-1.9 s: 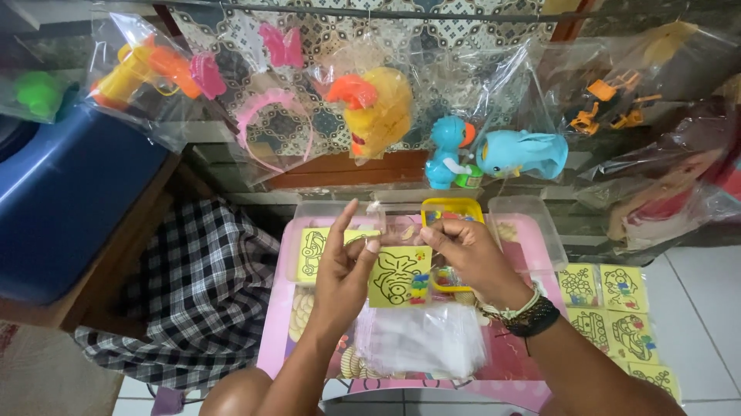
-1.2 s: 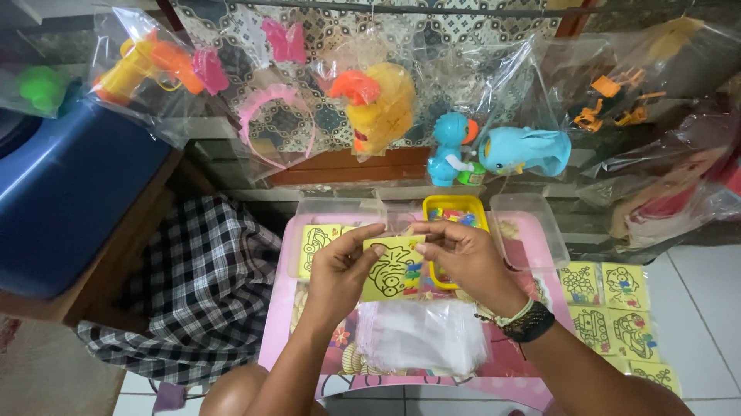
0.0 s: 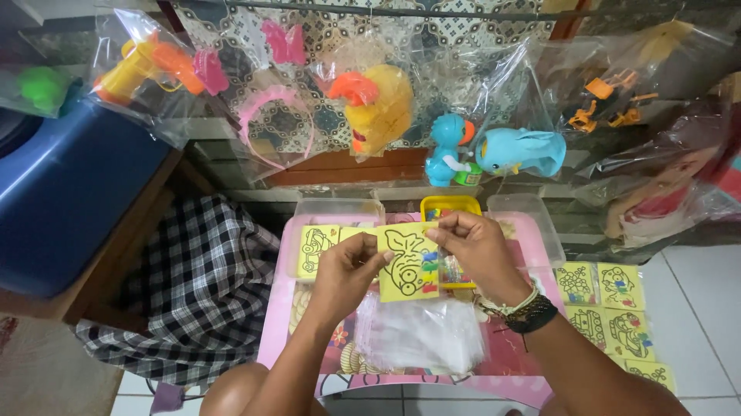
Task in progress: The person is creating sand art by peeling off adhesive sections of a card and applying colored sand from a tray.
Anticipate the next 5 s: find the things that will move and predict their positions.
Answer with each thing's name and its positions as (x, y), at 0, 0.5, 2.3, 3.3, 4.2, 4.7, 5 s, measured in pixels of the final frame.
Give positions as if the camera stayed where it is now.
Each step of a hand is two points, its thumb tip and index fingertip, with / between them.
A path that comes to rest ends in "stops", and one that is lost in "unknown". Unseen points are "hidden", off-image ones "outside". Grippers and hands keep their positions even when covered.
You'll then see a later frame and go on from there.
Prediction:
bagged yellow fish card with sand packets: (409, 261) (416, 252) (591, 317) (612, 325) stops
left hand: (392, 256)/(385, 255) (392, 250)/(389, 245) (385, 306)/(382, 300) (364, 303)/(368, 284) (355, 289)/(363, 271) (344, 280)/(349, 272) (302, 275)/(304, 269)
right hand: (430, 234)/(430, 232) (439, 236)/(443, 236) (620, 310)/(624, 307) (448, 261)/(442, 255) (473, 261)/(467, 253) (512, 272)/(515, 272) (527, 247)/(528, 254)

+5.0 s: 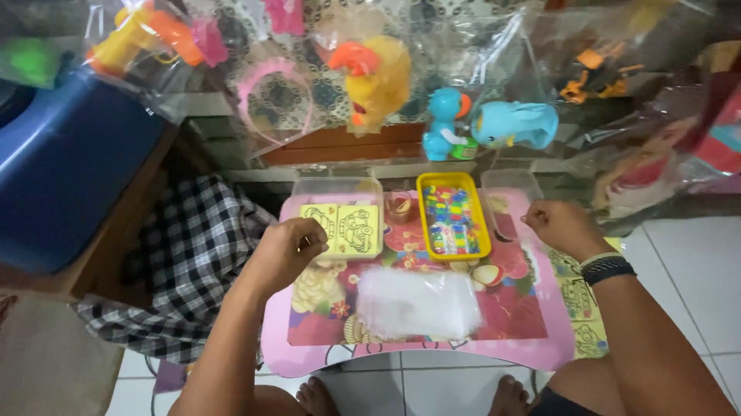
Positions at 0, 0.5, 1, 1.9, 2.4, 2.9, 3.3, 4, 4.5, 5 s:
yellow card with car drawing: (318, 222) (322, 220) (321, 218) (356, 212) (370, 207) (354, 212) (337, 221) (415, 250) (424, 221) (478, 170)
clear plastic sleeve: hidden hidden hidden hidden hidden (400, 298) (401, 296) (405, 254) (412, 228) (398, 224)
left hand: (321, 249)/(323, 244) (309, 237)/(312, 223) (297, 230)/(297, 216) (346, 213)/(339, 210) (363, 208)/(357, 208) (345, 215)/(338, 212) (329, 224)/(326, 219) (403, 236)/(410, 230) (403, 236)/(408, 236) (391, 249)/(385, 245)
right hand: (533, 220)/(534, 227) (343, 227)/(343, 207) (332, 236)/(346, 202) (460, 212)/(455, 209) (413, 260)/(408, 250) (405, 281)/(398, 272) (413, 269)/(404, 270) (427, 244)/(425, 243) (435, 212)/(433, 213) (488, 184)/(524, 133)

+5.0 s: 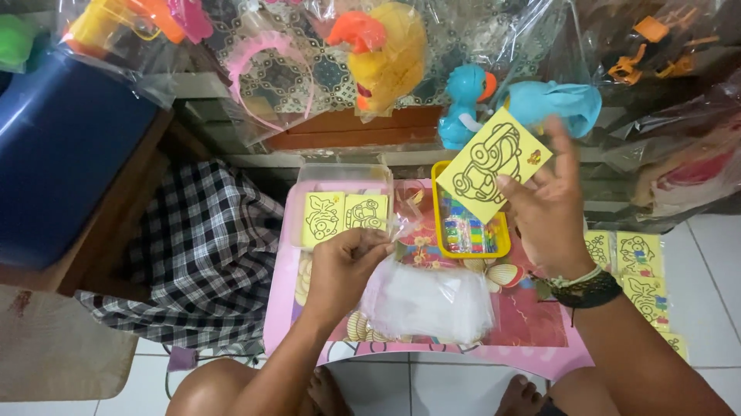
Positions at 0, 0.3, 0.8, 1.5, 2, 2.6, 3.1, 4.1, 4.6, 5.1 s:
yellow card with car drawing: (493, 164) (430, 251) (439, 260) (476, 167) (432, 199) (419, 236) (395, 275) (392, 251) (382, 245) (384, 244)
clear plastic sleeve: (399, 223) (399, 237) (413, 257) (404, 234) (404, 242) (413, 242) (398, 269) (395, 244) (386, 237) (386, 236)
left hand: (391, 250)/(385, 246) (376, 229)/(382, 235) (421, 279)/(415, 246) (395, 256)/(396, 246) (400, 252)/(401, 238) (403, 272)/(403, 266) (399, 259)/(400, 249) (388, 261)/(383, 251) (374, 254)/(370, 246) (378, 253)/(368, 248)
right hand: (504, 182)/(550, 122) (446, 210)/(435, 239) (441, 249)/(450, 265) (501, 188)/(525, 133) (457, 216)/(466, 173) (447, 227)/(441, 201) (421, 256)/(414, 240) (478, 211)/(470, 203) (482, 208)/(470, 191) (488, 187)/(484, 184)

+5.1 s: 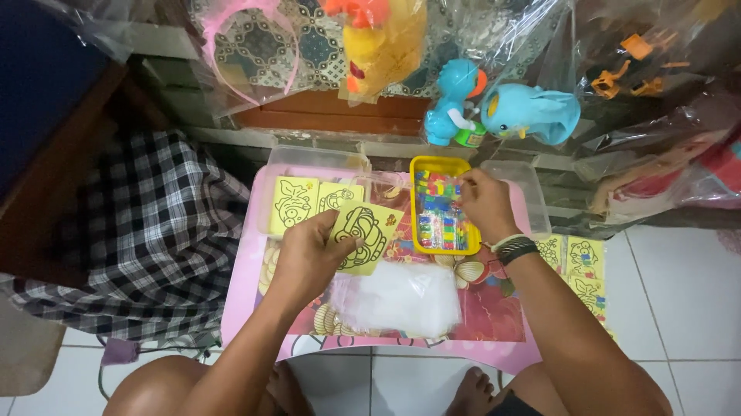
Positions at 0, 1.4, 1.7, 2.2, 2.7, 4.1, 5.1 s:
yellow card with car drawing: (364, 237) (379, 251) (382, 252) (395, 262) (398, 264) (324, 209) (318, 202)
clear plastic sleeve: (367, 229) (383, 244) (387, 244) (398, 253) (401, 254) (326, 199) (321, 189)
strip of colored sand packets: (456, 192) (420, 235) (431, 222) (420, 232) (418, 235) (338, 202) (333, 192)
left hand: (357, 246)/(347, 240) (371, 259)/(370, 239) (377, 262)/(372, 242) (393, 274)/(385, 267) (398, 271)/(392, 264) (328, 219)/(315, 212) (325, 206)/(317, 199)
right hand: (465, 185)/(462, 182) (429, 236)/(428, 232) (436, 215)/(435, 208) (424, 222)/(424, 217) (416, 234)/(415, 214) (386, 182)/(388, 177) (402, 167)/(405, 175)

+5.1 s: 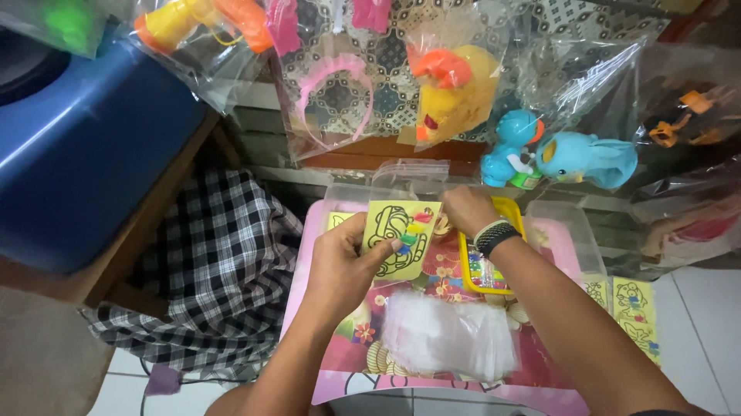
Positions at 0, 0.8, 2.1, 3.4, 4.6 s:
yellow card with car drawing: (397, 240) (412, 242) (462, 283) (468, 291) (451, 279)
clear plastic sleeve: (401, 229) (416, 233) (461, 270) (469, 279) (451, 279)
strip of colored sand packets: (412, 232) (430, 241) (489, 283) (495, 314) (477, 297)
left hand: (404, 245)/(396, 238) (410, 251)/(404, 240) (461, 288)/(463, 277) (458, 271)/(469, 252) (433, 267)/(432, 260)
right hand: (451, 203)/(454, 211) (509, 214)/(511, 213) (518, 261)/(496, 234) (506, 235)/(496, 250) (484, 262)/(481, 263)

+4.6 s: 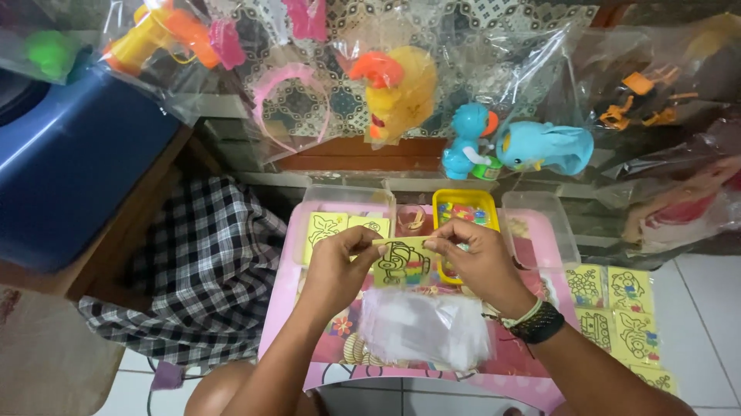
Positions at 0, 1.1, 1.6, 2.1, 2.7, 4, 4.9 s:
yellow card with car drawing: (403, 262) (653, 300) (598, 319) (618, 325) stops
clear plastic sleeve: (403, 262) (653, 300) (598, 319) (618, 325) stops
strip of colored sand packets: (415, 273) (676, 314) (613, 334) (604, 333) (582, 330) stops
clear plastic sleeve: hidden hidden hidden hidden (397, 312) (411, 261) (410, 269)
left hand: (382, 250)/(381, 245) (347, 252)/(344, 249) unknown
right hand: (429, 244)/(428, 245) (688, 297)/(688, 292) (622, 313)/(616, 311) (633, 296)/(629, 292) (398, 306)/(395, 283) (421, 251)/(422, 241) (417, 274)/(418, 229)

